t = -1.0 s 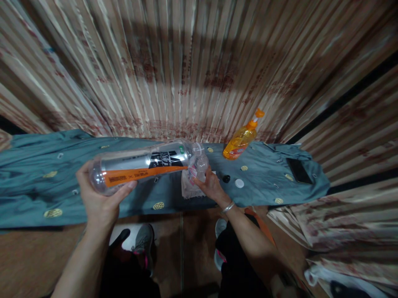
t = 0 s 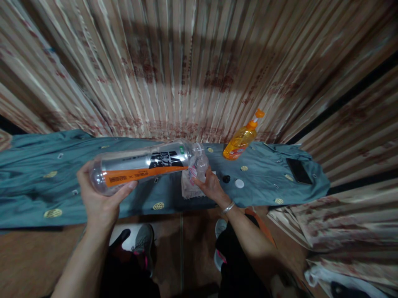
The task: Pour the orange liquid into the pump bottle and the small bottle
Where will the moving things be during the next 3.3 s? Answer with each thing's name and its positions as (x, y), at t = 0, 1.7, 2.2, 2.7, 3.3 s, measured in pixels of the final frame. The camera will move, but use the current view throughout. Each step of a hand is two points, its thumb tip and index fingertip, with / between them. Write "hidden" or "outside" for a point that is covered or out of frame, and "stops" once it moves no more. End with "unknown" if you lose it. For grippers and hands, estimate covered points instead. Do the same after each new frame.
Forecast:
left hand: (136, 182)/(100, 159) (137, 183)/(99, 162) (135, 185)/(97, 165) (134, 186)/(97, 166) (132, 190)/(97, 169)

